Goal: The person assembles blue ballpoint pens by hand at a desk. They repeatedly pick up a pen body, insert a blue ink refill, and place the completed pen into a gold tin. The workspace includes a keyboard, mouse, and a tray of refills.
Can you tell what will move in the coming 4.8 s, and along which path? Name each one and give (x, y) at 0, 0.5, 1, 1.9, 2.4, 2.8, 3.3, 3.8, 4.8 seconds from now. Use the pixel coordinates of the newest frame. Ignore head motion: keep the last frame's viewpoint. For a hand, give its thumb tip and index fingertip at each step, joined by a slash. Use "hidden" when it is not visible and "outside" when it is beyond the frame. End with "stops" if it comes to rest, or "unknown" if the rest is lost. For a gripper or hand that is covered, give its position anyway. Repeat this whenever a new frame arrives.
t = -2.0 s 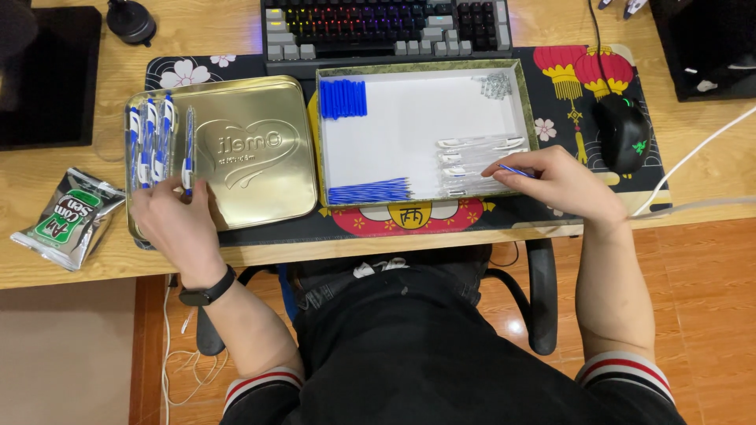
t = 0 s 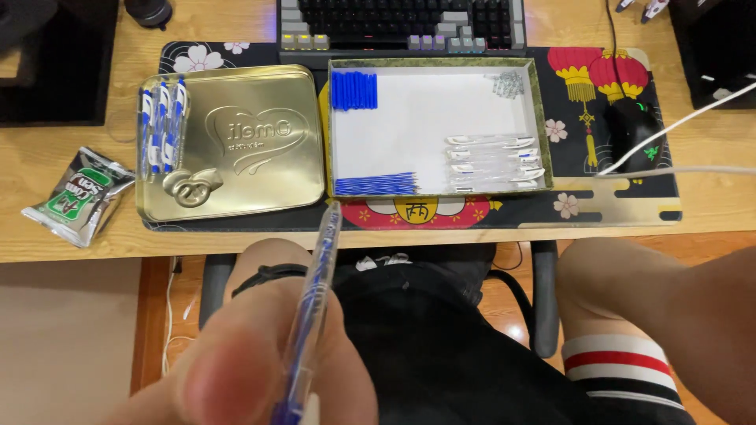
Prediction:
clear pen barrel with white clip: (310, 319) (337, 287) (364, 255) (444, 224) (427, 207) (417, 203) (413, 200) (430, 210) (446, 233)
thin blue ink refill: hidden hidden hidden (498, 236) (492, 253) (483, 254) (468, 244) (481, 237) (495, 210)
blue pen plunger: (287, 413) (322, 346) (354, 285) (418, 195) (399, 194) (388, 193) (388, 197) (408, 201) (446, 232)

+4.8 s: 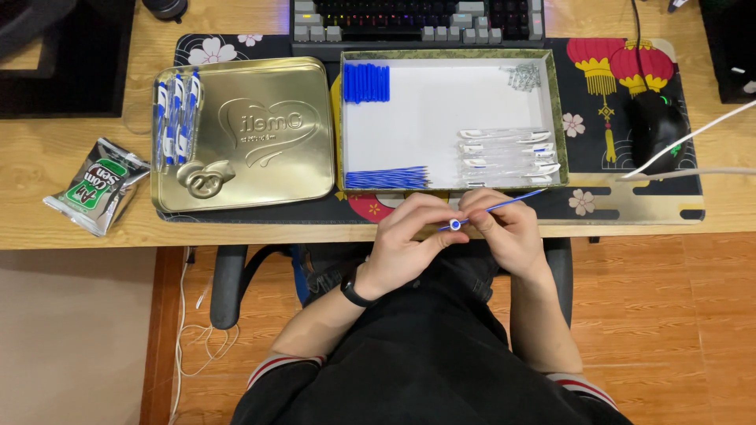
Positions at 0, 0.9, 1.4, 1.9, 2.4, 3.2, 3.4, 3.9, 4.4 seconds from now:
clear pen barrel with white clip: (455, 226) (452, 220) (458, 228) (455, 230) (452, 230) (450, 231) (450, 231) (432, 205) (419, 163)
thin blue ink refill: (506, 203) (508, 214) (555, 124) (380, 51) (355, 72) (355, 76) (354, 76) (389, 96) (483, 149)
blue pen plunger: (455, 224) (466, 211) (484, 148) (370, 83) (374, 84) (374, 83) (375, 83) (386, 83) (386, 83)
left hand: (466, 232)/(462, 212) (461, 226)/(461, 205) (463, 235)/(472, 220) (463, 239)/(472, 219) (461, 237)/(473, 219) (460, 238)/(472, 219) (460, 237)/(472, 219) (433, 213)/(444, 190) (378, 167)/(385, 155)
right hand: (471, 211)/(457, 222) (457, 216)/(462, 204) (486, 133)/(481, 127) (369, 85)/(361, 81) (373, 93)/(352, 89) (356, 109)/(363, 66) (358, 111)/(368, 75) (379, 107)/(386, 114) (456, 174)/(446, 157)

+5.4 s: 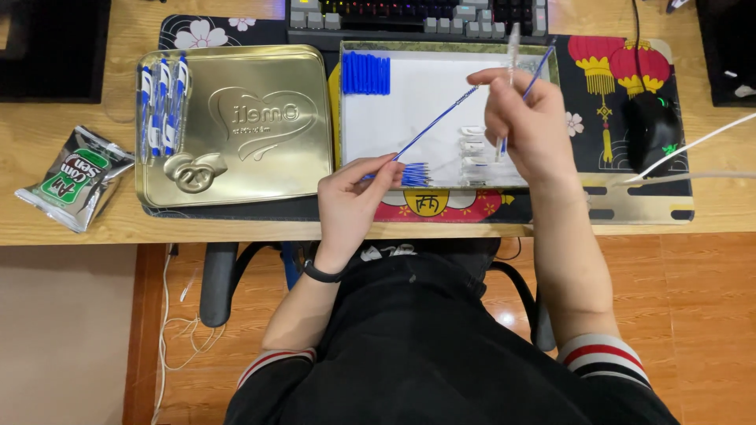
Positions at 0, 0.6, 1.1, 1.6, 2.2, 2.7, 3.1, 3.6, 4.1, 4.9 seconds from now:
clear pen barrel with white clip: (508, 92) (588, 61) (550, 37) (562, 43) (553, 103) (524, 139) (522, 160) hidden hidden hidden
clear pen barrel with white clip: (177, 106) (177, 106) (177, 106) (177, 106) (177, 106) (177, 106) (177, 106) (177, 106) (177, 106) (393, 144)
thin blue ink refill: (535, 77) (602, 30) (544, 36) (569, 48) (587, 88) (552, 127) (532, 147) (543, 142) (534, 149) (524, 159)
blue pen plunger: (183, 59) (183, 59) (183, 59) (183, 59) (183, 59) (183, 59) (183, 59) (183, 59) (183, 59) (428, 128)
thin blue ink refill: (435, 123) (403, 157) (395, 160) (395, 160) (395, 160) (395, 160) (395, 160) (395, 160) (395, 160) hidden
left hand: (393, 169)/(397, 157) (368, 158)/(369, 157) (353, 160)/(356, 155) (389, 164)/(376, 151) (388, 171)/(374, 151) (379, 165)/(371, 139) (362, 155)/(355, 132) (249, 140)/(231, 120) (244, 141)/(210, 126) (346, 168)/(369, 142)
right hand: (495, 78)/(476, 82) (564, 42)/(563, 53) (554, 56)/(568, 69) (560, 62)/(558, 68) (550, 105)/(541, 108) (529, 153)/(531, 147) (524, 174)/(522, 172) (528, 164)/(522, 169) (520, 166)/(510, 169) (497, 176)/(490, 147)

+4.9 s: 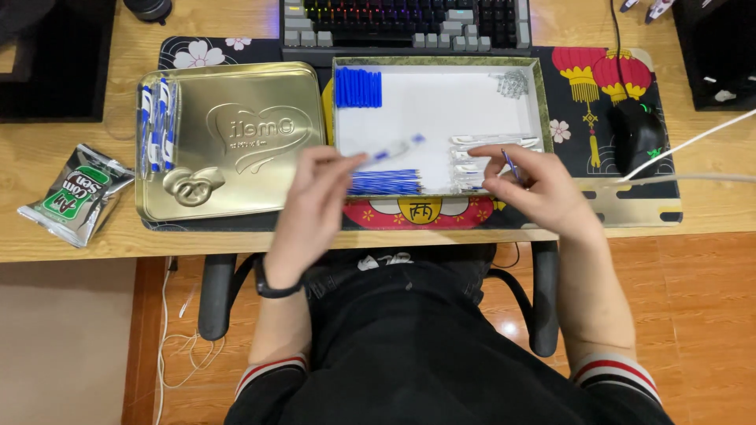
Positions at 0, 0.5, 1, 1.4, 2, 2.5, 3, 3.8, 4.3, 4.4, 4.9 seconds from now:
clear pen barrel with white clip: (384, 155) (440, 209) (416, 200) (413, 194) (417, 215) (431, 211) (442, 236) (429, 222) (440, 229) (437, 225) (402, 173)
thin blue ink refill: (512, 166) (489, 190) (489, 222) (468, 229) (481, 217) (467, 203) (528, 145) (346, 59) (357, 105) (362, 103) (480, 170)
blue pen plunger: (418, 139) (431, 210) (398, 169) (388, 170) (414, 211) (441, 203) (475, 162) (371, 91) (371, 89) (377, 91) (377, 91)
left hand: (339, 179)/(360, 153) (426, 215)/(439, 200) (412, 197)/(414, 182) (415, 196)/(412, 181) (428, 221)/(420, 201) (434, 223)/(429, 199) (447, 234)/(454, 220) (439, 234)/(451, 219) (446, 239)/(457, 225) (443, 236)/(451, 220) (376, 177)/(372, 154)
right hand: (486, 183)/(478, 155) (453, 197)/(444, 184) (455, 208)/(442, 198) (438, 213)/(426, 202) (445, 214)/(427, 213) (434, 210)/(429, 196) (471, 151)/(463, 152) (349, 71)/(362, 62) (366, 118)/(384, 105) (367, 118)/(384, 111) (444, 188)/(430, 166)

